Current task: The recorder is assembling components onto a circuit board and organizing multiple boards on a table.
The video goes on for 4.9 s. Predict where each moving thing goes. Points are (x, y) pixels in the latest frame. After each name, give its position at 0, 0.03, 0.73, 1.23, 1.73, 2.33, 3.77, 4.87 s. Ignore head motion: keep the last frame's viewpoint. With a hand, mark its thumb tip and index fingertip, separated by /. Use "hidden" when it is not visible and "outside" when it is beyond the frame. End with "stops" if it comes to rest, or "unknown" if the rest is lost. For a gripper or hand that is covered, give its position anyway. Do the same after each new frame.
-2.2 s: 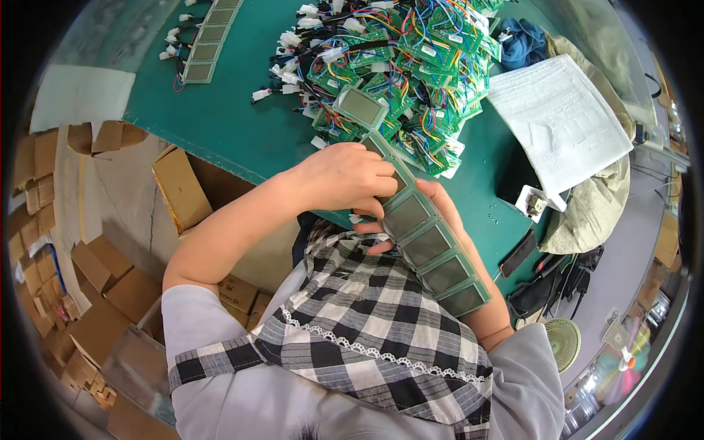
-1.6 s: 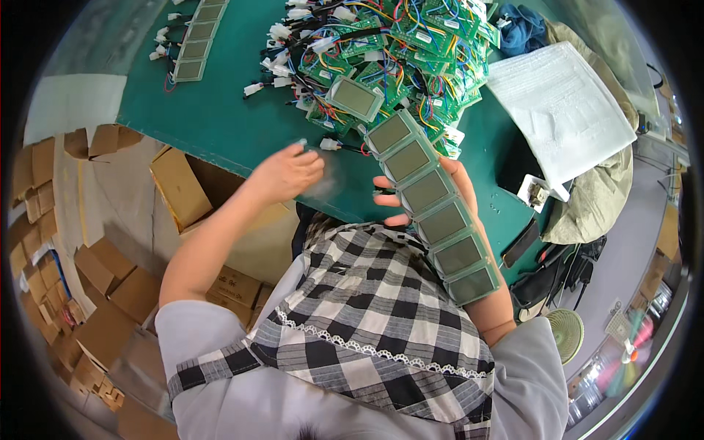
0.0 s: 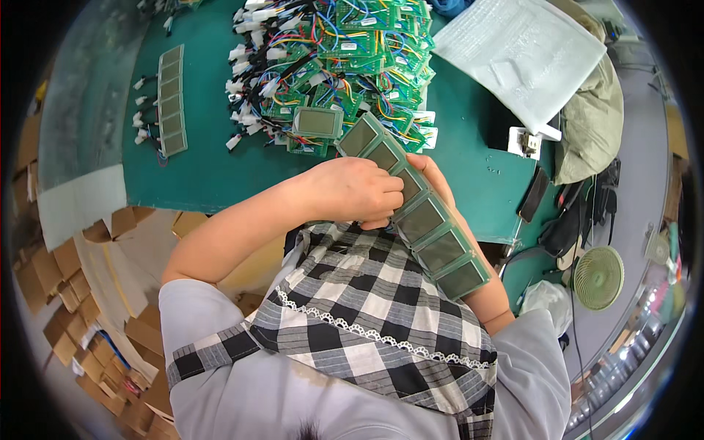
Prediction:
green circuit board strip with six LCD screens: (415, 207) (415, 206) (418, 212) (414, 209) (413, 208) (416, 209) (440, 201) (451, 188)
left hand: (376, 212)/(373, 204) (376, 211)/(372, 203) (393, 227)/(388, 206) (385, 210)/(377, 201) (370, 210)/(374, 201) (383, 222)/(380, 199) (415, 235)/(419, 217) (431, 252)/(439, 234)
right hand: (412, 154)/(372, 160) (412, 155)/(373, 160) (431, 166)/(394, 158) (420, 160)/(377, 159) (417, 158)/(372, 159) (424, 160)/(383, 154) (452, 161)/(433, 145) (471, 146)/(437, 128)

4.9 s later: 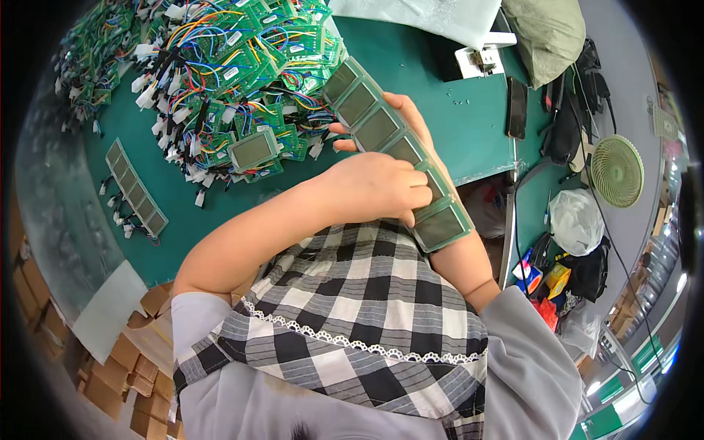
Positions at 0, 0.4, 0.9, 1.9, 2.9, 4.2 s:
green circuit board strip with six LCD screens: (399, 150) (412, 141) (401, 137) (400, 136) (399, 138) (394, 138)
left hand: (407, 223)/(404, 202) (282, 223)/(285, 218) (418, 249)/(422, 227) (420, 226)/(419, 217) (419, 225)/(421, 214) (423, 241)/(424, 218)
right hand: (396, 97)/(358, 96) (416, 91)/(368, 89) (408, 87)/(359, 90) (405, 88)/(357, 85) (404, 92)/(357, 88) (398, 91)/(351, 88)

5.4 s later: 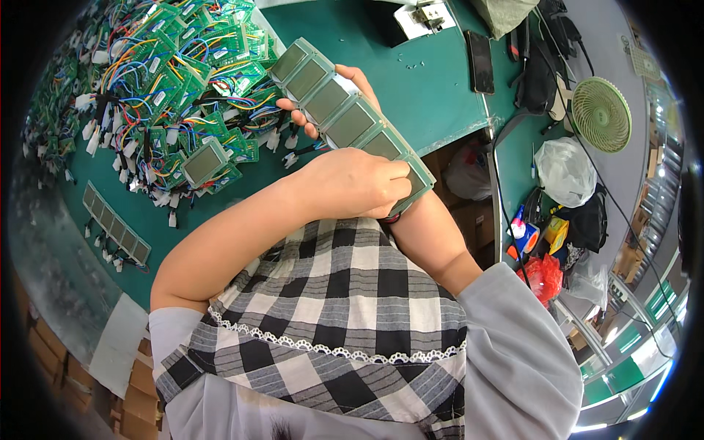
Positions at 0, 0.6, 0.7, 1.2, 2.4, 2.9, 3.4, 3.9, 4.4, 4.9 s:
green circuit board strip with six LCD screens: (343, 118) (343, 121) (372, 120) (405, 102) (267, 248) (258, 201) (183, 236) (226, 214) (237, 237) (240, 231)
left hand: (387, 205)/(381, 191) (371, 205)/(364, 198) (272, 202)/(263, 202) (257, 231)/(250, 224) (252, 130)/(341, 130) (229, 207)/(250, 147) (174, 217)/(168, 176) (180, 188)/(207, 193) (186, 199)/(207, 188) (206, 217)/(225, 213)
right hand: (340, 64)/(290, 76) (339, 68)/(288, 81) (367, 65)/(312, 73) (404, 33)/(337, 43) (334, 265)/(251, 252) (227, 105)/(217, 51) (138, 188)/(79, 187) (125, 68)/(99, 62) (133, 127)/(119, 109) (199, 211)/(186, 186)

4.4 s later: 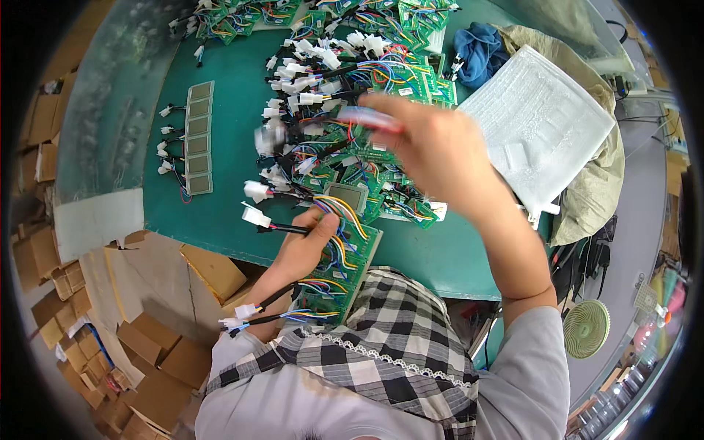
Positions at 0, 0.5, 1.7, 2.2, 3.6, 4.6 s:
green circuit board strip with six LCD screens: (339, 269) (337, 265) (336, 179) (377, 117) hidden hidden
green circuit board strip with six LCD screens: (198, 136) (198, 136) (198, 136) (198, 136) (407, 200) (431, 259)
left hand: (328, 212)/(340, 215) (311, 228)/(317, 234) (305, 180)/(318, 198) (349, 120)/(357, 120) (332, 275)/(329, 260) (348, 258)/(338, 251)
right hand: (375, 144)/(375, 115) (336, 232)/(336, 204) (375, 86)/(369, 55) (389, 91)/(396, 64) (396, 162)/(334, 178) (401, 233)/(367, 253)

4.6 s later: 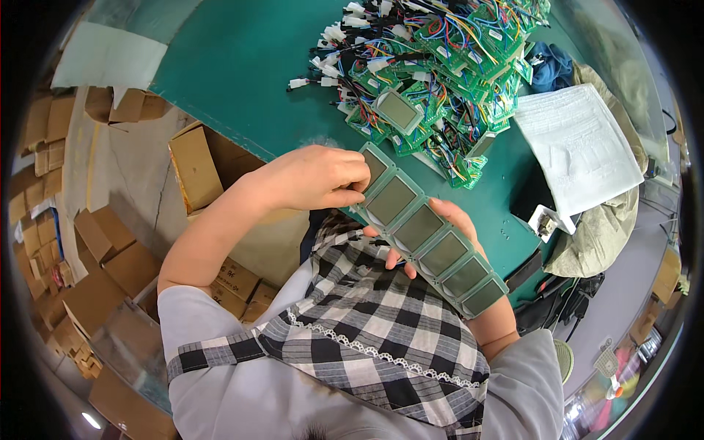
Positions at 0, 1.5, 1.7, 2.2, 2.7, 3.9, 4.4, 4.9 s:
green circuit board strip with six LCD screens: (432, 239) (429, 248) (428, 250) (430, 251) (431, 251) (422, 238) (431, 225) (417, 220)
left hand: (358, 202)/(349, 188) (349, 205)/(347, 198) (348, 207)/(346, 200) (352, 203)/(349, 195) (363, 217)/(350, 190) (379, 220)/(374, 198) (311, 152)/(310, 151) (393, 228)/(389, 206)
right hand: (437, 194)/(381, 204) (429, 206)/(377, 215) (427, 209)/(377, 218) (432, 208)/(377, 214) (434, 207)/(381, 213) (423, 188)/(386, 195) (435, 176)/(393, 178) (417, 173)/(382, 180)

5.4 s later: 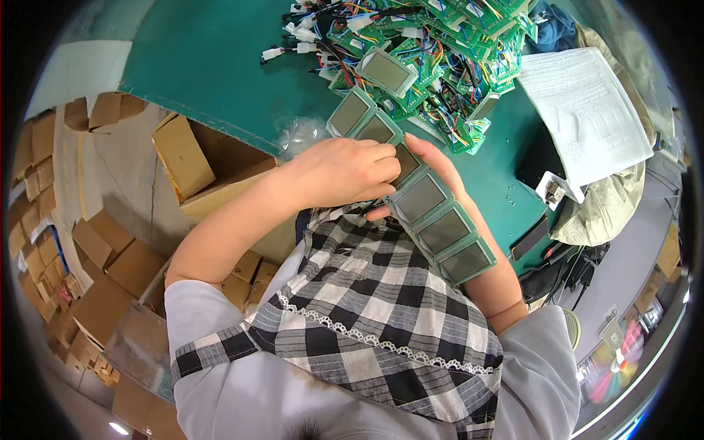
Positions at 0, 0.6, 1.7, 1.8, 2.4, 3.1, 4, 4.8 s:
green circuit board strip with six LCD screens: (412, 183) (418, 166) (417, 159) (419, 155) (415, 147) (409, 127) (411, 117) (411, 118)
left hand: (384, 190)/(378, 177) (345, 158)/(342, 151) (300, 153)/(306, 147) (301, 153)/(306, 147) (419, 230)/(422, 208) (463, 206)/(429, 189) (439, 190)/(428, 186) (447, 194)/(429, 184)
right hand: (412, 135)/(378, 146) (425, 120)/(380, 122) (429, 109)/(381, 108) (429, 108)/(381, 108) (423, 102)/(379, 99) (421, 87)/(379, 83) (419, 77)/(388, 78) (422, 76)/(387, 76)

